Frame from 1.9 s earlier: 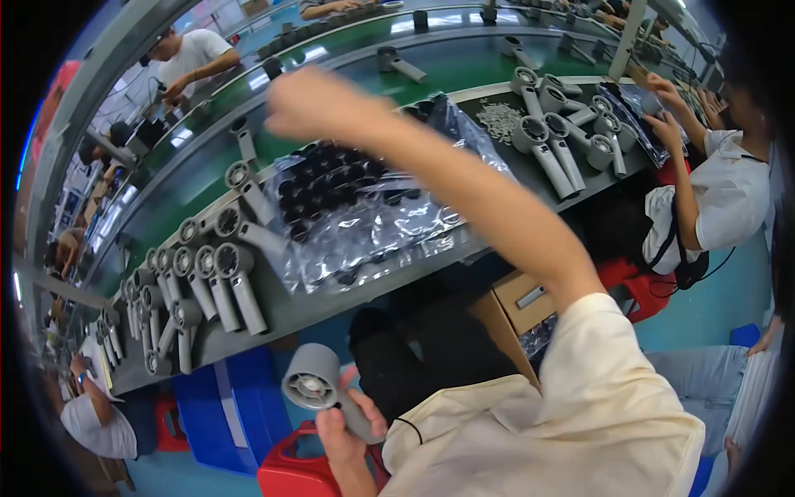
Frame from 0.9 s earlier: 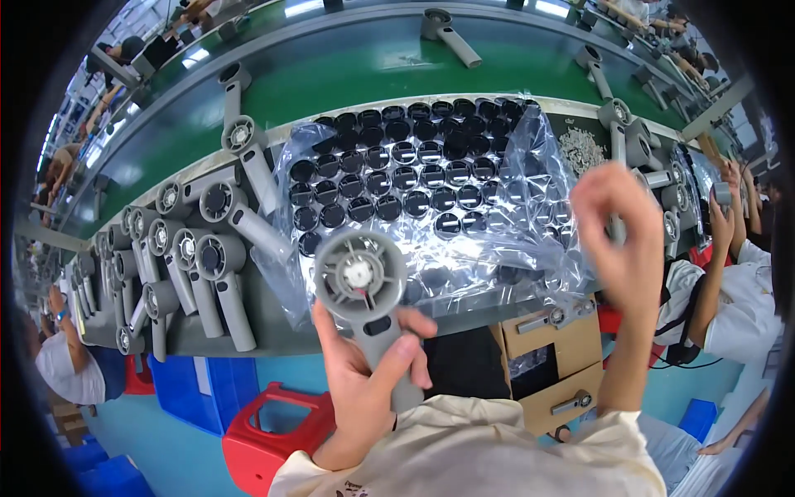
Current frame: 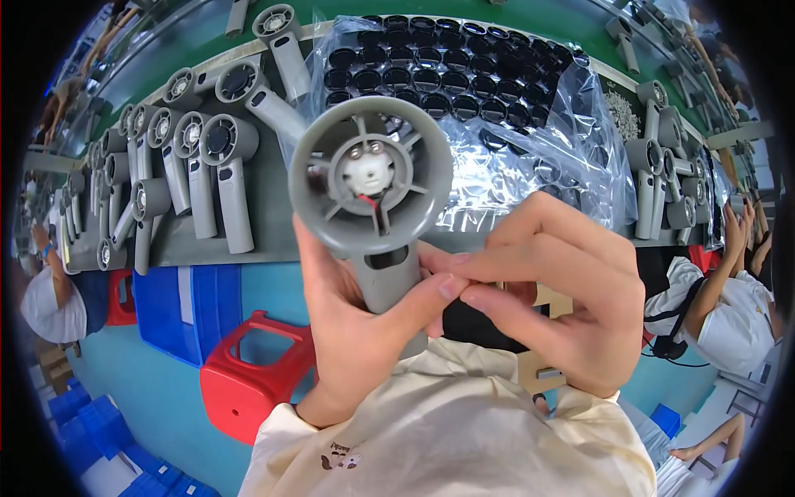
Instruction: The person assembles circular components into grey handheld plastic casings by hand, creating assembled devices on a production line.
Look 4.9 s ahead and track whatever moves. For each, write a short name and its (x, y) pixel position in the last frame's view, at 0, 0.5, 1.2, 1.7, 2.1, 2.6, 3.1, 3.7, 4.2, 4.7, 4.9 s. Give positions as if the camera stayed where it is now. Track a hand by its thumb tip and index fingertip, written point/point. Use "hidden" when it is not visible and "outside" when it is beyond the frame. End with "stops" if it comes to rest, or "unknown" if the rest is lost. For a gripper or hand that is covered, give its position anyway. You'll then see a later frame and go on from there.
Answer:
grey handheld fan casing: (378, 217) (407, 219) (402, 213) (404, 215) (363, 226) (364, 185) (374, 190) (394, 214) (392, 265) (404, 266) (398, 264)
round black cap: hidden hidden hidden hidden hidden (464, 110) (469, 113) (481, 165) (513, 247) (507, 251) (506, 251)
small grey plastic clip: (493, 253) (524, 264) (435, 220) hidden hidden hidden hidden hidden hidden hidden hidden
left hand: (450, 266)/(387, 200) (467, 273)/(391, 189) (443, 262)/(328, 187) (449, 269)/(341, 185) (359, 237)/(335, 192) (341, 186)/(330, 151) (350, 189)/(349, 156) (383, 232)/(351, 151) (403, 332)/(328, 166) (459, 360)/(337, 168) (439, 323)/(328, 163)
right hand: (479, 292)/(469, 258) (544, 281)/(555, 266) (458, 221)/(460, 188) (467, 233)/(478, 204) (486, 164)/(504, 147) (470, 128)/(477, 94) (465, 123)/(481, 103) (470, 193)/(505, 169) (536, 308)/(529, 178) (512, 311)/(524, 209) (508, 317)/(525, 212)

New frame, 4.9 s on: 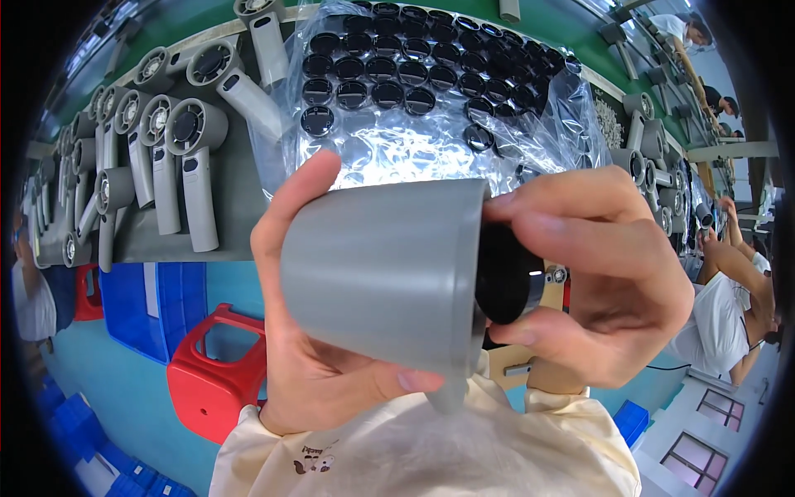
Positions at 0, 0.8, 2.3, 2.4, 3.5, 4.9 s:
grey handheld fan casing: (388, 283) (393, 265) (429, 248) (422, 234) (464, 253) (437, 214)
round black cap: (508, 273) (435, 230) hidden hidden hidden (444, 273)
left hand: (438, 357)/(306, 157) (403, 313)/(354, 144) (455, 369)/(378, 264) (437, 355)/(360, 255) (528, 358)/(521, 224) (370, 306)/(394, 245)
right hand: (500, 339)/(535, 235) (465, 278)/(463, 181) (446, 341)/(541, 186) (444, 350)/(517, 173) (549, 346)/(566, 154) (411, 288)/(506, 152)

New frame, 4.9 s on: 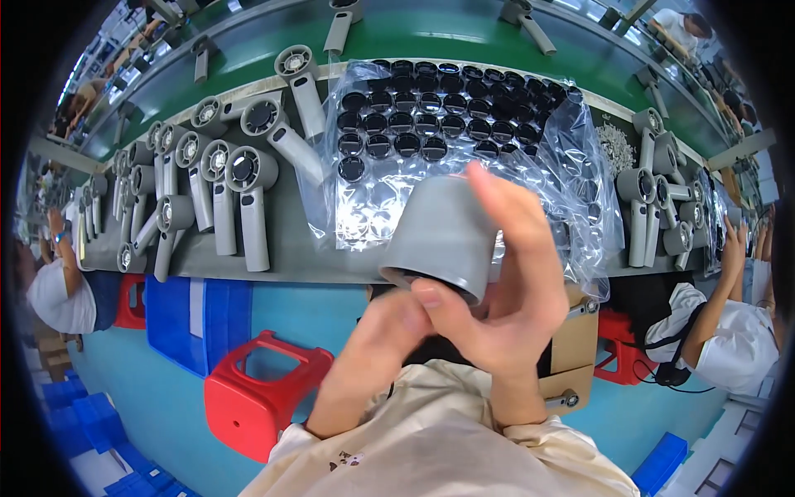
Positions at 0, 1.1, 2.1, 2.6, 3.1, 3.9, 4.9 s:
grey handheld fan casing: (443, 242) (164, 78) (146, 98) stops
grey handheld fan casing: (122, 122) hidden (137, 83) (120, 87) (297, 334) (485, 336) (390, 377)
round black cap: (437, 286) (151, 48) (194, 42) (194, 42) (194, 42) hidden hidden
left hand: (377, 310)/(403, 268) (142, 54)/(147, 56) (163, 94)/(157, 88) (128, 82)/(144, 83) (275, 340)/(317, 330) (422, 327)/(454, 319) (385, 356)/(414, 355)
right hand: (404, 293)/(462, 184) (455, 309)/(478, 227) (480, 214)/(474, 203) (356, 191)/(353, 176) (606, 138)/(603, 129) (603, 132)/(609, 134) (686, 281)/(697, 266)

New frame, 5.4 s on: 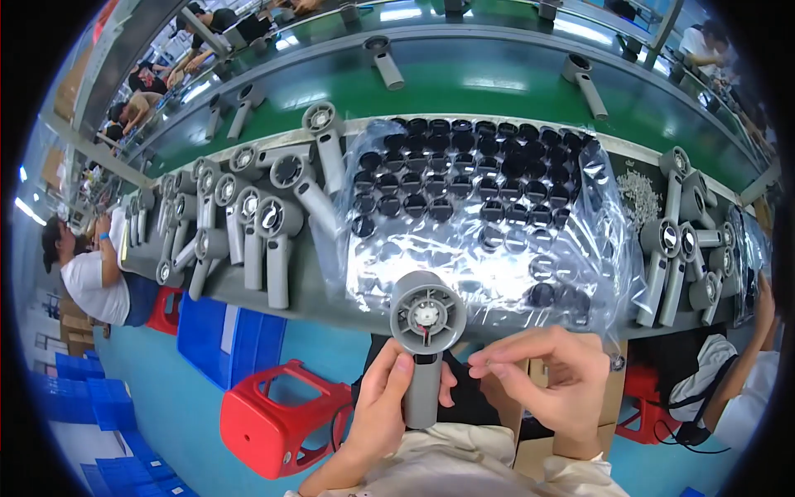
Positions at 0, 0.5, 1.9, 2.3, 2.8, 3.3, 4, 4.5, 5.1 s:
grey handheld fan casing: (426, 338) (439, 268) (294, 290) (249, 296) (244, 287) (292, 282) (286, 264) (380, 292) (410, 303)
grey handheld fan casing: (384, 61) (384, 61) (335, 62) (287, 106) (295, 246) stops
round black cap: (436, 185) (436, 185) (436, 185) (436, 185) (436, 185) (429, 202) (412, 213) (444, 289) (491, 317)
small grey plastic clip: (467, 363) (446, 278) hidden hidden hidden hidden hidden hidden hidden
left hand: (405, 351)/(431, 351) (413, 303)/(436, 292) (280, 309)/(297, 307) (242, 309)/(262, 295) (232, 298)/(262, 288) (268, 297)/(299, 280) (273, 276)/(306, 269) (388, 367)/(368, 244) (437, 422)/(429, 280)
right hand: (498, 367)/(498, 354) (488, 290)/(465, 262) (319, 80)/(344, 65) (284, 150)/(301, 92) (316, 295)/(328, 259) (442, 209)/(460, 199) (430, 228)/(447, 220) (436, 358)/(465, 251) (482, 392)/(516, 281)

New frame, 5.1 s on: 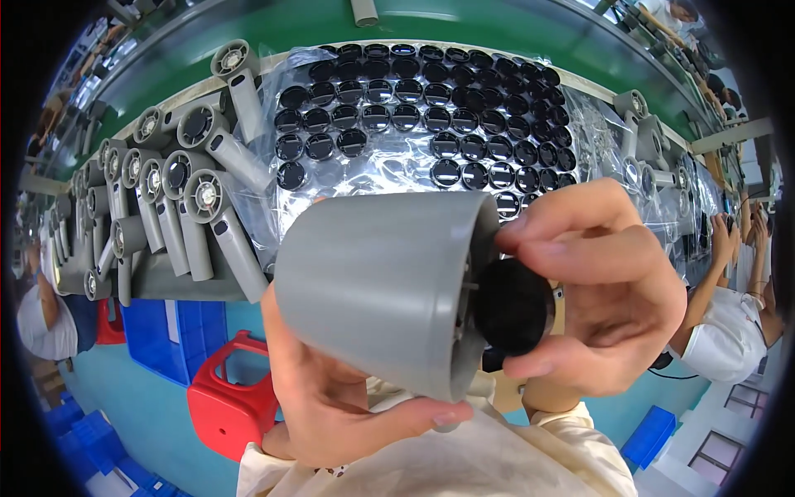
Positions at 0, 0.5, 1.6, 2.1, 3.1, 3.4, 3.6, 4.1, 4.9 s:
grey handheld fan casing: (390, 292) (383, 292) (374, 278) (428, 267) (473, 257) (434, 255) (430, 264) (470, 250) (438, 287)
round black cap: (512, 306) (509, 315) (426, 264) (480, 341) (512, 364) (482, 345) (490, 384) (521, 335) hidden
left hand: (451, 424)/(417, 261) (468, 442)/(341, 223) (431, 360)/(347, 218) (463, 384)/(329, 214) (508, 384)/(488, 288) (469, 385)/(415, 261) (457, 428)/(425, 290) (527, 378)/(520, 213) (519, 452)/(395, 209)
right hand: (499, 384)/(540, 256) (492, 388)/(533, 269) (437, 301)/(457, 201) (462, 404)/(517, 219) (516, 385)/(557, 236) (446, 341)/(507, 242) (471, 393)/(530, 239) (481, 338)/(550, 206) (492, 453)/(612, 295)

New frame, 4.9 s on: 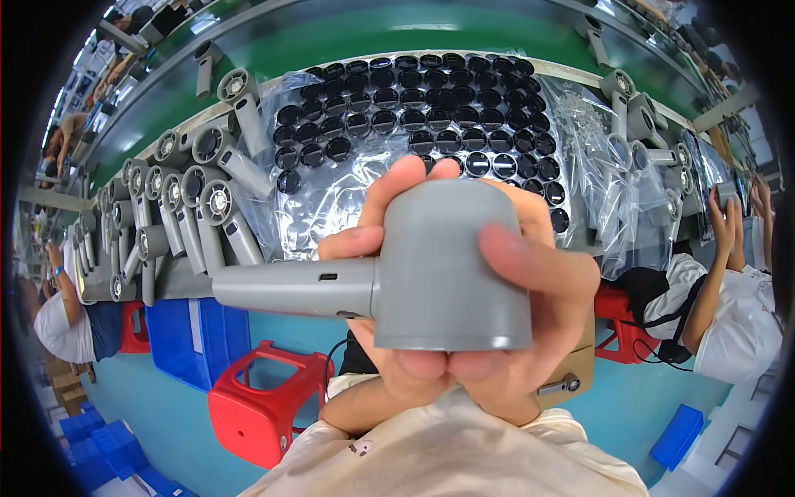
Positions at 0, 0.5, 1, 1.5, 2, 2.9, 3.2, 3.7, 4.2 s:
grey handheld fan casing: (416, 271) (429, 219) (364, 257) (351, 256) hidden outside outside stops
grey handheld fan casing: (619, 99) (619, 99) (619, 99) (619, 99) (619, 99) (612, 86) (628, 65) (395, 214) (400, 297)
round black cap: hidden hidden hidden (353, 323) outside (293, 4) outside outside outside
left hand: (428, 392)/(339, 188) (368, 337)/(381, 261) (328, 359)/(263, 207) (342, 348)/(273, 220) outside (308, 15)/(286, 5) outside (297, 170)/(344, 133) (321, 239)/(355, 204)
right hand: (425, 407)/(513, 226) (391, 289)/(544, 95) (366, 371)/(383, 197) (380, 326)/(368, 200) (564, 253)/(565, 219) (601, 109)/(616, 113) (614, 69)/(628, 67) (484, 132)/(496, 119) (572, 109)/(571, 104)

